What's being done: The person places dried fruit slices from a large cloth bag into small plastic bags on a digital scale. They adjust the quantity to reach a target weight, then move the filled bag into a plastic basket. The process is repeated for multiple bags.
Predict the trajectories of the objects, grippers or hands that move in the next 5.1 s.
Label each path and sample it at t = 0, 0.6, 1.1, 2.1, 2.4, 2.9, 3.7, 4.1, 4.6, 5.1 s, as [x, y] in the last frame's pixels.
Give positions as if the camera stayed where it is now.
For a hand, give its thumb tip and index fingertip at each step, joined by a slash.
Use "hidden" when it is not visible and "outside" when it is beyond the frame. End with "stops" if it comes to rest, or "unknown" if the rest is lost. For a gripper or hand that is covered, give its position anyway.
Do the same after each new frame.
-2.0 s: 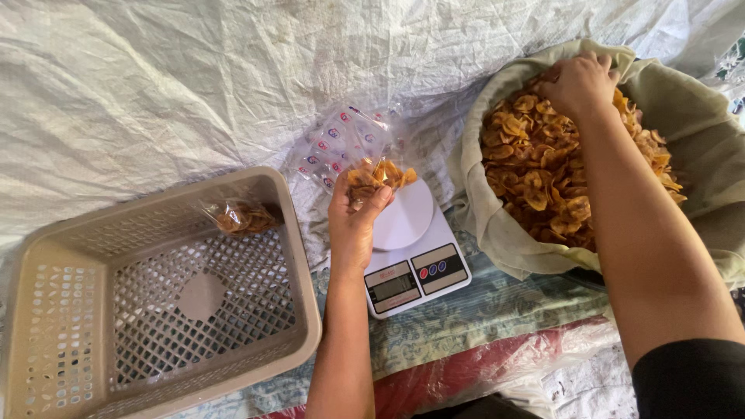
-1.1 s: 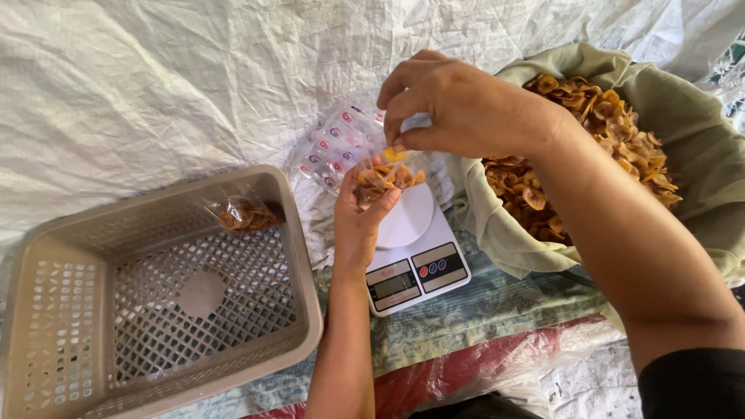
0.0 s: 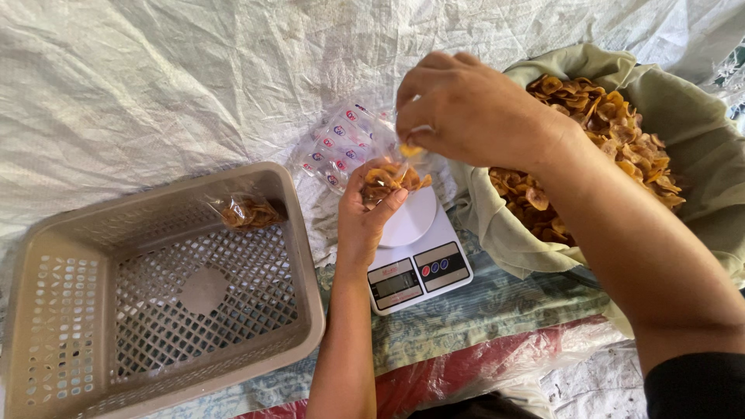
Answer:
yellow dried fruit slice: [411, 149] [411, 171] [408, 168] [407, 168] [408, 167] [404, 168] [404, 168] [412, 171] hidden hidden
orange-brown dried fruit slice: hidden hidden hidden hidden hidden hidden hidden [478, 59] [415, 161] hidden
left hand: [403, 194]/[386, 163] [393, 188]/[377, 162] [392, 187]/[373, 161] [390, 188]/[374, 163] [390, 187]/[374, 162] [388, 187]/[371, 161] [386, 186]/[371, 162] [395, 190]/[378, 162] [396, 194]/[377, 162] [400, 199]/[382, 163]
right hand: [411, 142]/[409, 134] [434, 149]/[431, 137] [546, 83]/[532, 77] [514, 124]/[519, 119] [533, 123]/[533, 121] [531, 145]/[529, 132] [528, 112]/[530, 105] [494, 60]/[489, 54] [422, 152]/[418, 144] [424, 148]/[418, 149]

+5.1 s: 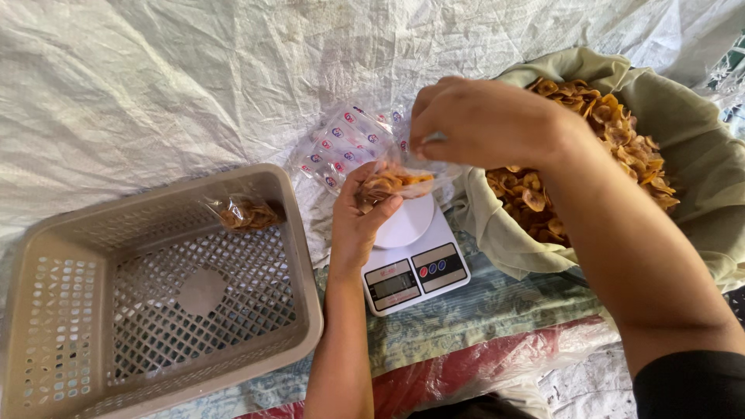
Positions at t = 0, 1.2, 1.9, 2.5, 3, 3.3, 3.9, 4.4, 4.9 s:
small clear plastic bag of fruit slices: [393, 180] [377, 170] [382, 170] [380, 170] [380, 170] [385, 171] [385, 175] [387, 179] [373, 168]
round dried fruit slice: hidden hidden hidden hidden hidden [515, 113] [407, 148] [406, 163] hidden
left hand: [398, 199]/[380, 163] [377, 190]/[361, 161] [380, 190]/[366, 162] [377, 190]/[362, 162] [378, 189]/[364, 162] [382, 192]/[366, 162] [391, 191]/[373, 164] [393, 196]/[378, 165] [368, 189]/[356, 164]
right hand: [422, 148]/[415, 149] [440, 108]/[449, 103] [495, 127]/[501, 108] [521, 113]/[516, 107] [526, 125]/[522, 114] [524, 112]/[523, 106] [423, 142]/[417, 130] [422, 156]/[415, 152] [425, 151]/[415, 98]

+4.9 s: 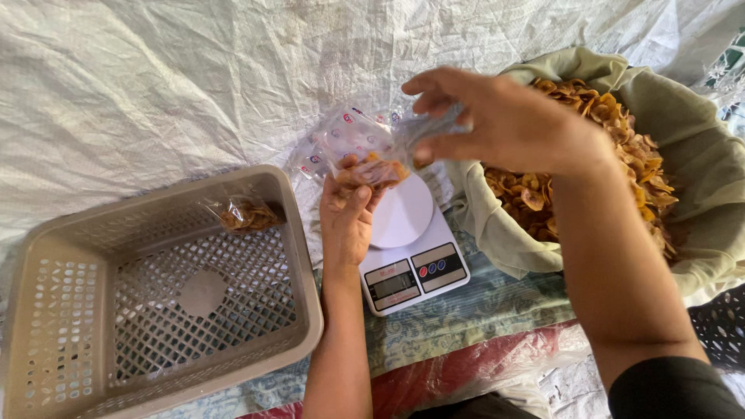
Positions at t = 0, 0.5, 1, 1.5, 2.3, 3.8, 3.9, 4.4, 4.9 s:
small clear plastic bag of fruit slices: [371, 169] [378, 173] [371, 181] [375, 189] [390, 201] stops
left hand: [367, 189]/[354, 165] [353, 177]/[357, 167] [347, 190]/[351, 177] [345, 184]/[347, 173] [339, 182]/[332, 168] [339, 183]/[341, 172] stops
right hand: [423, 151]/[413, 99] [388, 153]/[389, 145] [400, 178]/[395, 168] [416, 186]/[401, 180] [496, 89]/[495, 85] [505, 110]/[513, 95] [505, 110]/[518, 99] [512, 146]/[505, 137] [505, 149]/[500, 147]

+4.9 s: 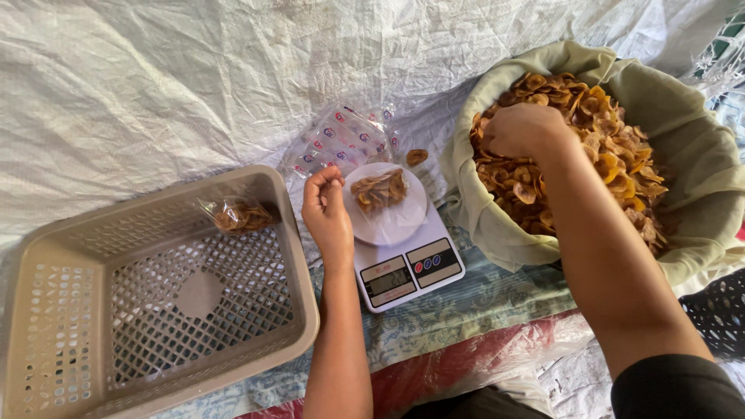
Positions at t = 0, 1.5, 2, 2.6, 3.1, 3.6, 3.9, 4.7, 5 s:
small dried fruit slice: hidden hidden hidden hidden hidden hidden hidden [491, 156] [442, 232]
left hand: [335, 182]/[336, 171] [365, 180]/[365, 172] [407, 214]/[404, 183] [400, 221]/[407, 190] [412, 209]/[406, 180] [407, 203]/[402, 180] [407, 202]/[402, 179] [399, 194]/[396, 175] [399, 196]/[397, 175]
right hand: [497, 144]/[493, 142] [515, 135]/[510, 119] [496, 153]/[495, 146] [493, 180]/[490, 165] [497, 173]/[491, 157] [495, 159]/[491, 153] [489, 172]/[494, 158] [495, 157]/[495, 156] [461, 239]/[455, 224]

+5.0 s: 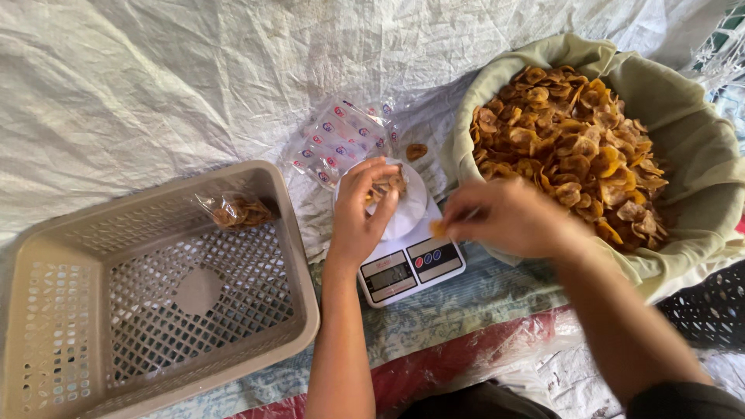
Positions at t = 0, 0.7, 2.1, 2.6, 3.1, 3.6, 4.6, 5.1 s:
small dried fruit slice: [439, 229] [402, 196] [395, 191] [393, 198] [391, 206] [388, 214] stops
left hand: [394, 193]/[392, 172] [399, 211]/[397, 187] [389, 189]/[387, 180] [394, 187]/[390, 183] [394, 194]/[388, 190] [380, 183]/[379, 176] [371, 178]/[374, 174] [371, 181]/[373, 176]
right hand: [458, 235]/[452, 221] [410, 215]/[406, 201] [402, 209]/[401, 197] [393, 213]/[391, 202] [424, 219]/[408, 204] [528, 161]/[531, 148] [497, 170]/[495, 157] [557, 197]/[564, 167]

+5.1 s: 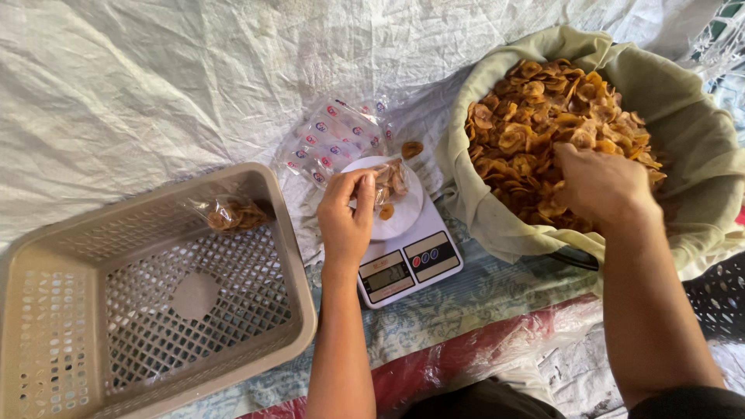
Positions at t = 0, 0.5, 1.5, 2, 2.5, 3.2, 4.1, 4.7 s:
left hand: [369, 178]/[371, 173] [367, 177]/[370, 174] [365, 177]/[369, 175] [365, 177]/[369, 174] [362, 176]/[366, 173] [354, 175]/[357, 172] [340, 174]/[328, 157] [330, 174]/[314, 156]
right hand: [557, 192]/[563, 161] [548, 148]/[544, 135] [572, 143]/[563, 139] [593, 171]/[583, 166] [578, 179]/[578, 175] [406, 226]/[410, 218] [433, 203]/[418, 200] [478, 180]/[466, 173]

